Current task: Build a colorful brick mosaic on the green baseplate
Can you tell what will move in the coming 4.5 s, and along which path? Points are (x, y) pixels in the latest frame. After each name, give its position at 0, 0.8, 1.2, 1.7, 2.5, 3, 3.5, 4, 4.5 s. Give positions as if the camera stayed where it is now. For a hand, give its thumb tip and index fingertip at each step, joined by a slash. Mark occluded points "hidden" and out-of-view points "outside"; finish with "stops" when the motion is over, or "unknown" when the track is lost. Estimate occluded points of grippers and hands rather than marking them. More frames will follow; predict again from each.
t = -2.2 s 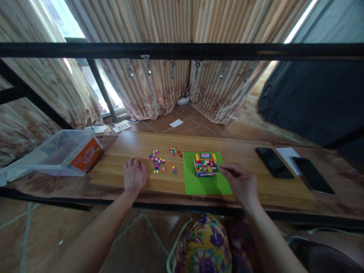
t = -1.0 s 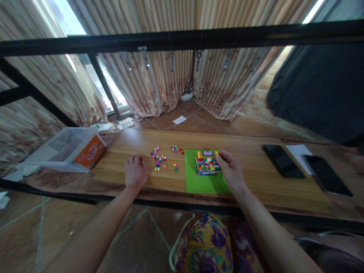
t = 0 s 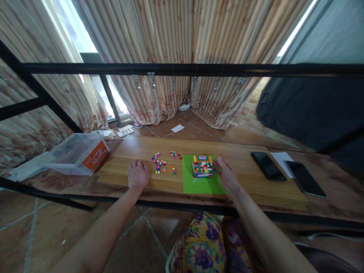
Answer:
small red brick: (180, 158) (177, 155) (175, 154) (217, 163) (211, 163) (213, 164) (211, 162) hidden hidden
right hand: (218, 158)/(215, 159) (180, 157)/(178, 159) (179, 156)/(176, 159) (217, 162)/(217, 163) (212, 163)/(210, 164) (213, 162)/(215, 161) (210, 161)/(212, 161) (218, 157)/(218, 158) (183, 155)/(180, 155)

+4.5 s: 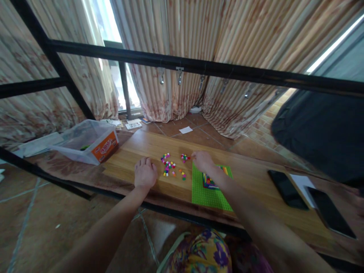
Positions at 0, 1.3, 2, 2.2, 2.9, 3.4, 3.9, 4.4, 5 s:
pile of small colorful bricks: (173, 165) (178, 166) (182, 166) (181, 167) (184, 171) (184, 172) stops
small red brick: (190, 158) (231, 176) (231, 176) (230, 173) (229, 172) hidden hidden hidden hidden
left hand: (153, 164)/(152, 162) (174, 155)/(172, 150) (184, 161)/(184, 154) (186, 160)/(186, 154) (190, 165)/(190, 170) (191, 153)/(194, 159) (189, 159)/(192, 165) (171, 162)/(172, 158) (162, 163)/(159, 158)
right hand: (194, 159)/(191, 159) (230, 175)/(230, 173) (231, 174)/(229, 173) (230, 172)/(227, 173) (227, 172)/(225, 173) (234, 171)/(226, 175) (234, 172)/(227, 175) (240, 182)/(233, 181) (233, 190)/(231, 184)

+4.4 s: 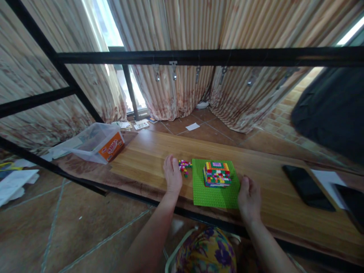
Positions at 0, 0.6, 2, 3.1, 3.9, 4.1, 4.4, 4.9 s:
tiny brick: hidden hidden (210, 185) (229, 176) (226, 175) (226, 176) (226, 175) hidden
left hand: (172, 160)/(173, 155) (163, 160)/(161, 156) (157, 164)/(154, 159) stops
right hand: (245, 178)/(239, 177) (237, 186)/(236, 181) (212, 188)/(207, 186) (231, 178)/(228, 177) (227, 176)/(228, 176) stops

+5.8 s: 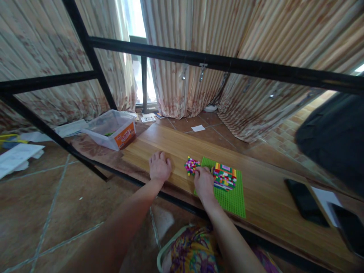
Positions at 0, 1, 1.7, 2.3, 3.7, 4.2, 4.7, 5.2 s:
small pink brick: hidden (191, 161) (207, 160) (208, 170) (234, 179) (248, 182) (248, 174) (245, 175)
right hand: (199, 171)/(193, 171) (191, 162)/(188, 163) (207, 160)/(205, 159) (211, 171)/(210, 169) (237, 180)/(236, 178) (249, 181)/(248, 181) (248, 174)/(245, 175) (243, 175)/(243, 176)

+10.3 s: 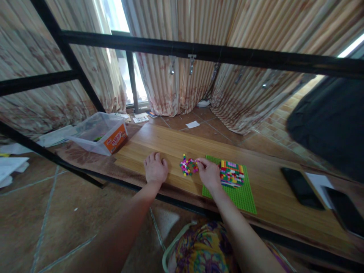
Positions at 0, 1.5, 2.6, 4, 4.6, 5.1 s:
small pink brick: (196, 161) (209, 174) (222, 169) (221, 169) hidden hidden
right hand: (198, 162)/(193, 161) (209, 174)/(206, 173) (224, 168)/(222, 170) (223, 168)/(222, 169) (209, 173)/(205, 173) (189, 166)/(186, 168)

